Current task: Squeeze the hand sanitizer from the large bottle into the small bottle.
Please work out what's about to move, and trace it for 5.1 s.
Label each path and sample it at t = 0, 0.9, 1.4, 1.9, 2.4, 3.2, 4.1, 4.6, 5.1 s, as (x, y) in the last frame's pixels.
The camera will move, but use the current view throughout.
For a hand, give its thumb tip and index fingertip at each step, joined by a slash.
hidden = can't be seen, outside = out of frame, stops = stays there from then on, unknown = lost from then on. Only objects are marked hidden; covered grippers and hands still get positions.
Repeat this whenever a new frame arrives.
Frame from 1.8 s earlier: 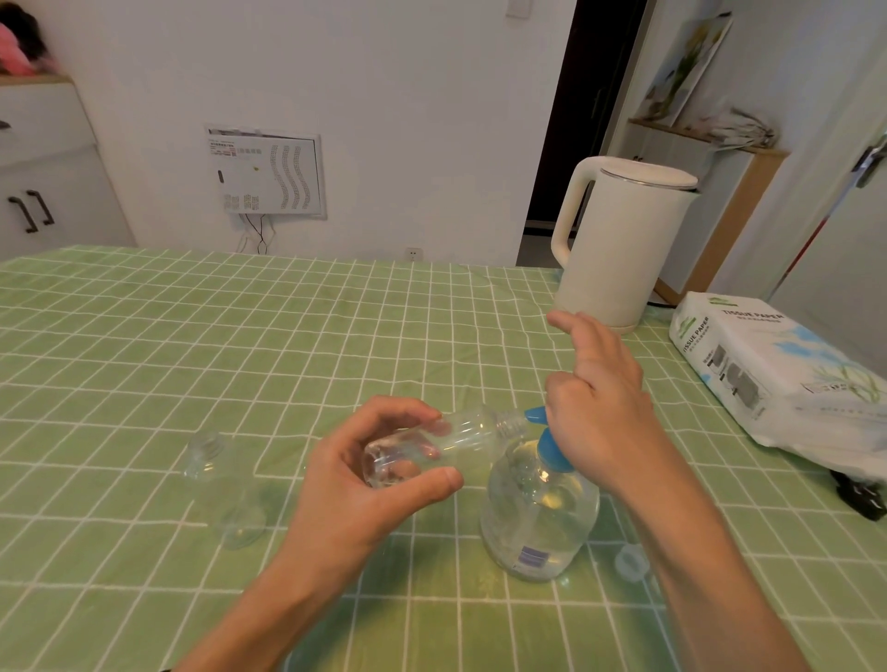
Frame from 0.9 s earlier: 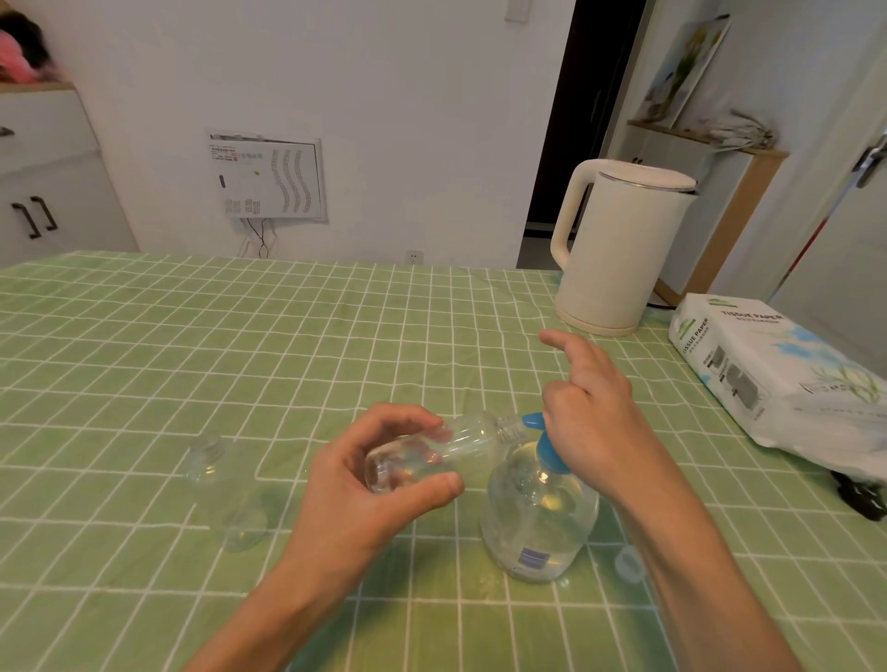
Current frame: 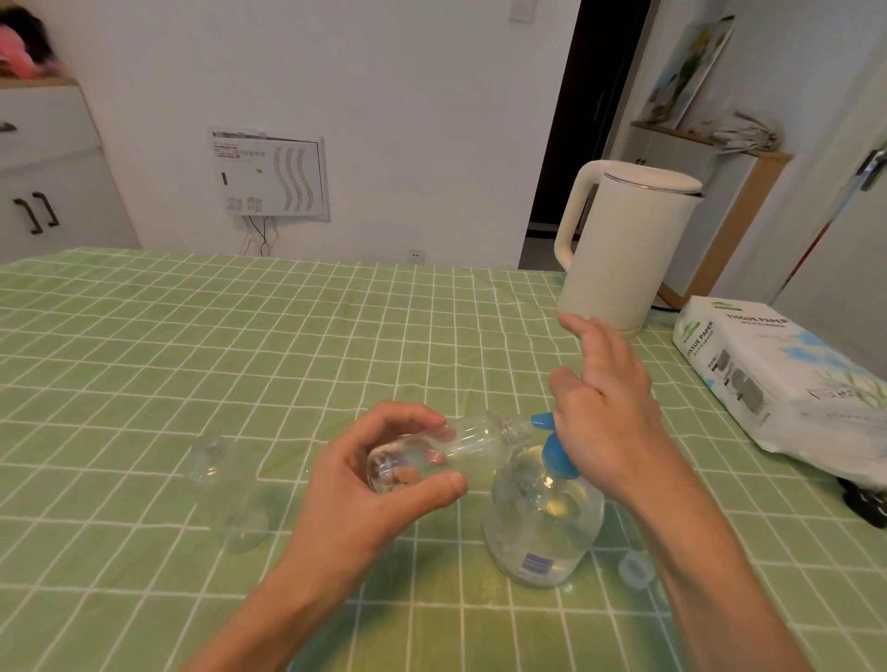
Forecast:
left hand: (465, 489)/(446, 427) (468, 493)/(446, 433) (463, 486)/(443, 428) (461, 484)/(442, 427) (462, 486)/(442, 426) (454, 475)/(448, 432) stops
right hand: (563, 368)/(558, 305) (553, 380)/(548, 315) (553, 385)/(541, 319) (556, 385)/(535, 324) (561, 389)/(535, 330) (559, 399)/(530, 334) (567, 392)/(545, 330) (567, 396)/(541, 335) (563, 400)/(534, 339)

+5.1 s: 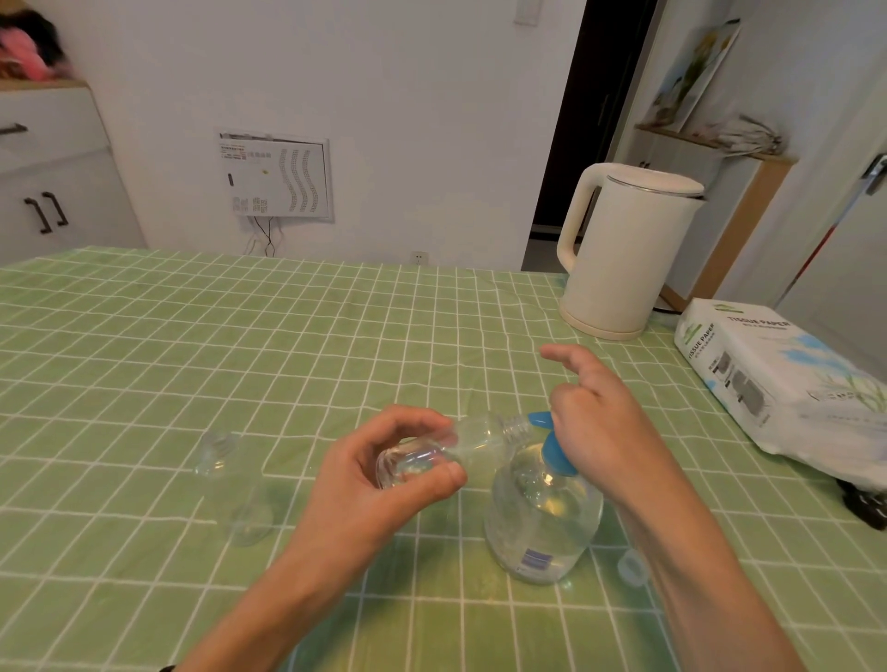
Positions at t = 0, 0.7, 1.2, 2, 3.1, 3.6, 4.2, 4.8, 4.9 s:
right hand: (563, 400)/(535, 339) (565, 396)/(537, 335) (560, 398)/(530, 339) (562, 391)/(536, 333) (564, 378)/(566, 313) (557, 396)/(551, 324) (559, 397)/(547, 327) stops

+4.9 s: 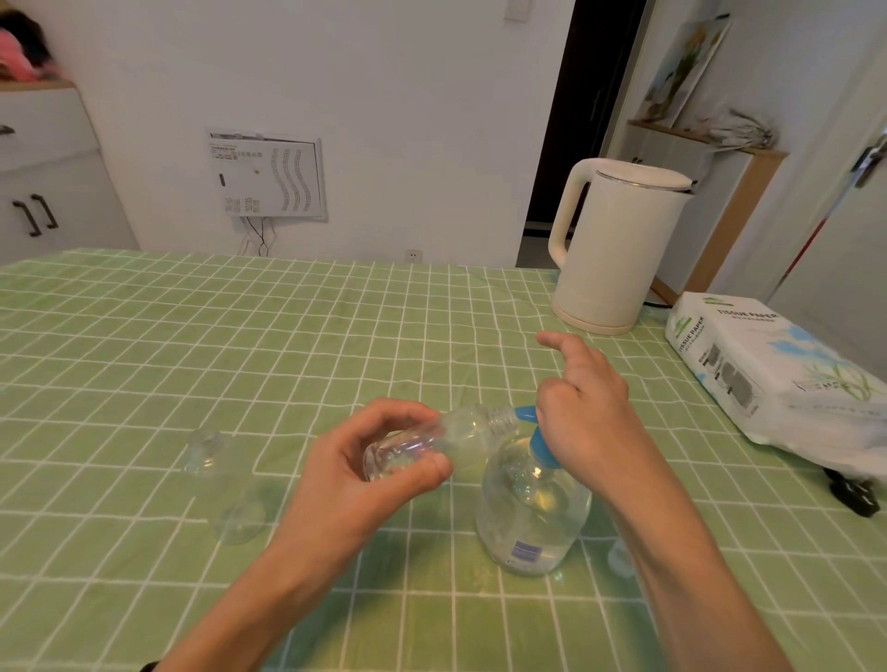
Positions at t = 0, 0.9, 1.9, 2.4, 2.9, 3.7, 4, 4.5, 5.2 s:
right hand: (553, 390)/(535, 325) (555, 384)/(533, 320) (552, 390)/(530, 327) (552, 394)/(527, 334) (548, 399)/(524, 338) (551, 402)/(528, 339) (548, 371)/(530, 329) (544, 323)/(529, 348) (551, 356)/(542, 328)

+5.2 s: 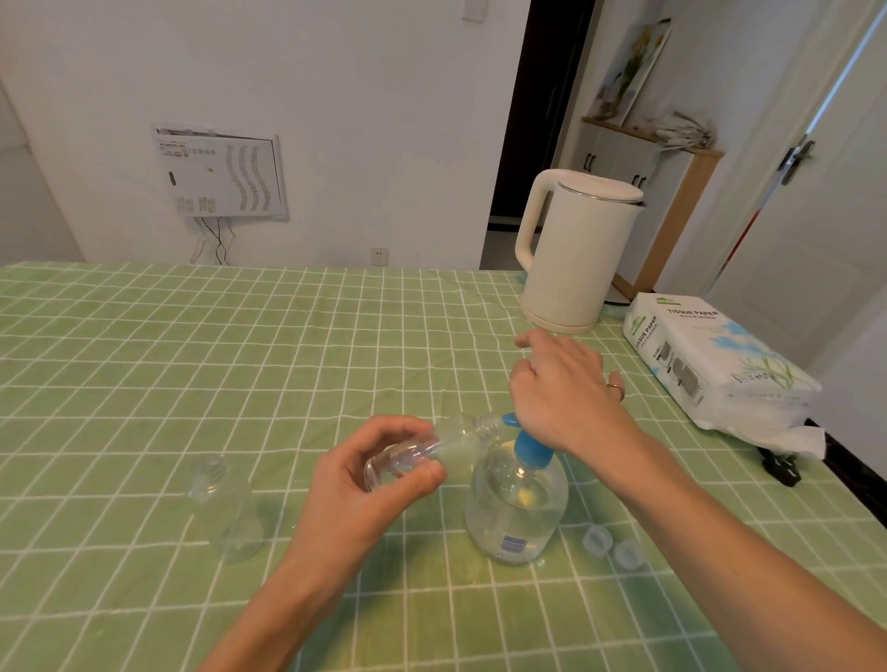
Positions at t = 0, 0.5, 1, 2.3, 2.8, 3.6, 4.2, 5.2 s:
right hand: (527, 366)/(517, 339) (524, 378)/(514, 352) (527, 373)/(515, 347) (529, 371)/(520, 361) (528, 369)/(522, 351) (528, 372)/(525, 339) (527, 376)/(524, 348) (527, 372)/(524, 349)

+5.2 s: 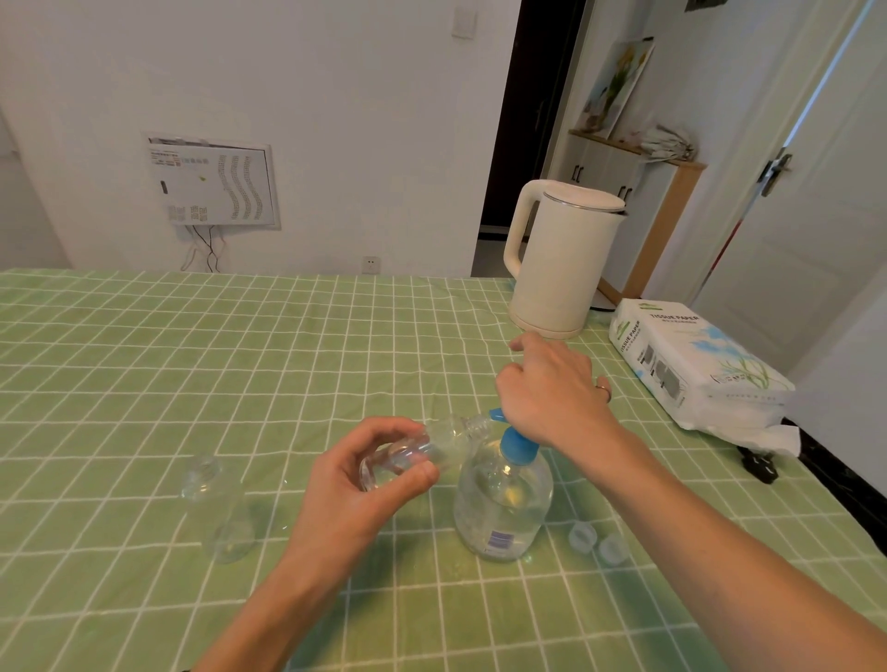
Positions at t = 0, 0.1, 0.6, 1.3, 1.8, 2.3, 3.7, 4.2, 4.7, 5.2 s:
right hand: (513, 373)/(510, 352) (514, 372)/(511, 351) (515, 372)/(511, 350) (514, 374)/(509, 350) (513, 372)/(511, 349) (511, 375)/(508, 358) (513, 368)/(509, 355) (515, 375)/(508, 358) (512, 381)/(503, 368) (509, 378)/(501, 366)

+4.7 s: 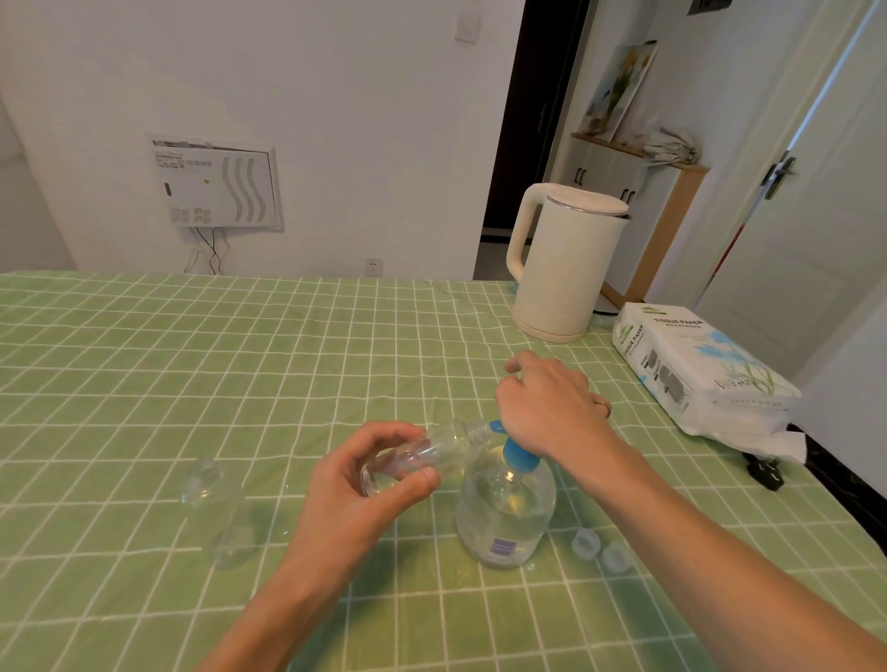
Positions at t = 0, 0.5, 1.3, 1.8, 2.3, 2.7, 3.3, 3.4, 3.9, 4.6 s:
right hand: (515, 386)/(506, 373) (512, 383)/(504, 371) (514, 379)/(508, 363) (512, 384)/(503, 375) (514, 381)/(505, 367) (518, 375)/(510, 358) (517, 376)/(511, 360) (517, 377)/(510, 360) (515, 377)/(507, 365) (514, 375)/(516, 354)

